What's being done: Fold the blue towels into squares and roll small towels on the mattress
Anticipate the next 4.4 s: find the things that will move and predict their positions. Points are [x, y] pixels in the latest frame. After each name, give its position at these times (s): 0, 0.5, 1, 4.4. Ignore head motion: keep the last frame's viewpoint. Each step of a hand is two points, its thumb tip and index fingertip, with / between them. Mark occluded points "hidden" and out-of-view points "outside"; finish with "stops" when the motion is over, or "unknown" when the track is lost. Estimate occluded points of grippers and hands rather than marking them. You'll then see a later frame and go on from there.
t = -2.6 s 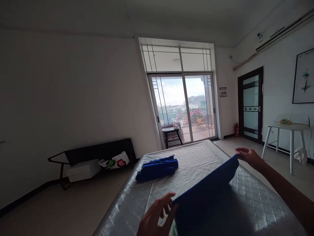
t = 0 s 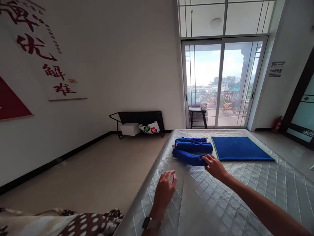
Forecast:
blue towel with white tag: [190, 159] [219, 191] [224, 191] [257, 228]
left hand: [174, 175]/[176, 172] [196, 195]/[197, 189] [197, 194]/[198, 186] [159, 192]/[160, 185]
right hand: [208, 166]/[202, 159] [250, 193]/[241, 183] [252, 187]/[243, 176] unknown

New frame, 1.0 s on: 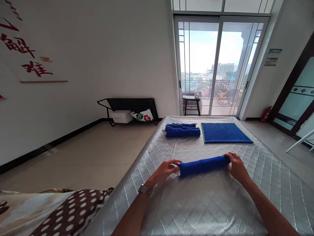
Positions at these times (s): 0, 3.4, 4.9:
blue towel with white tag: [204, 165] [227, 191] [205, 182]
left hand: [180, 168]/[182, 163] [141, 163]/[144, 159] [136, 210]/[143, 200]

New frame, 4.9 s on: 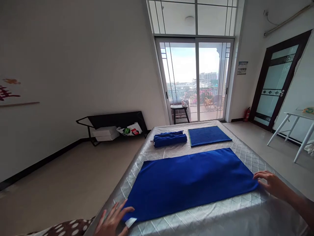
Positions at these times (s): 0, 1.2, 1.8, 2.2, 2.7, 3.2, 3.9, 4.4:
left hand: [126, 221]/[133, 210] [157, 166]/[156, 158] [156, 163]/[154, 158] stops
right hand: [253, 178]/[250, 180] [213, 154]/[213, 149] [210, 151]/[209, 146] [178, 164]/[179, 157] [226, 151]/[228, 147] [215, 150]/[216, 145] [198, 159]/[197, 153] [226, 150]/[227, 146]

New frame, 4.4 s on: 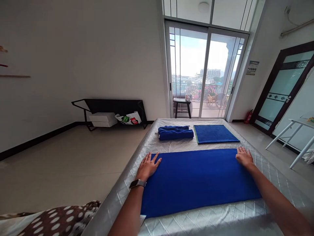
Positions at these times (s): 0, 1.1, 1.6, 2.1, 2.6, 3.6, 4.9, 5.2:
left hand: [160, 159]/[156, 152] [158, 160]/[156, 152] [157, 160]/[156, 152] [156, 161]/[155, 153] [158, 160]/[156, 152] [157, 160]/[155, 153] [154, 161]/[156, 155] [163, 154]/[164, 151]
right hand: [236, 152]/[235, 147] [256, 176]/[257, 171] [199, 161]/[199, 152] [226, 152]/[226, 147] [213, 152]/[212, 145] [236, 151]/[237, 147] [233, 152]/[234, 147] [233, 152]/[234, 147]

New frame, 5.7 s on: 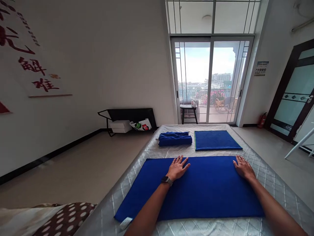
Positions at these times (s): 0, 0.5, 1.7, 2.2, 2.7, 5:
blue towel with white tag: [196, 186] [196, 186] [196, 186] [196, 186] [196, 186] [199, 179]
left hand: [188, 164]/[187, 157] [153, 162]/[154, 159] [138, 194]/[142, 181] [142, 192]/[142, 179] [142, 195]/[146, 180] [244, 158]/[241, 158]
right hand: [234, 160]/[235, 155] [234, 160]/[236, 155] [235, 160]/[237, 155] [162, 178]/[167, 165] [195, 181]/[201, 169] [279, 207]/[276, 209]

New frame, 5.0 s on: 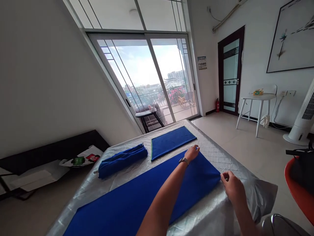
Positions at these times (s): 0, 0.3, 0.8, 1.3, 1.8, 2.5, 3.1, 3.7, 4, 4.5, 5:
blue towel with white tag: [147, 195] [152, 187] [144, 198] [120, 218] [112, 230] [113, 233] outside outside hidden hidden hidden
left hand: [197, 146]/[196, 147] [199, 146]/[198, 145] [192, 139]/[193, 139] [110, 171]/[111, 170] [81, 206]/[83, 205] outside outside unknown
right hand: [222, 174]/[221, 177] [221, 173]/[221, 177] [217, 172]/[215, 170] outside outside [89, 204]/[88, 203] [81, 202]/[65, 209] [92, 185]/[121, 166] [106, 208]/[130, 177] [100, 229]/[136, 194] outside/[149, 215]

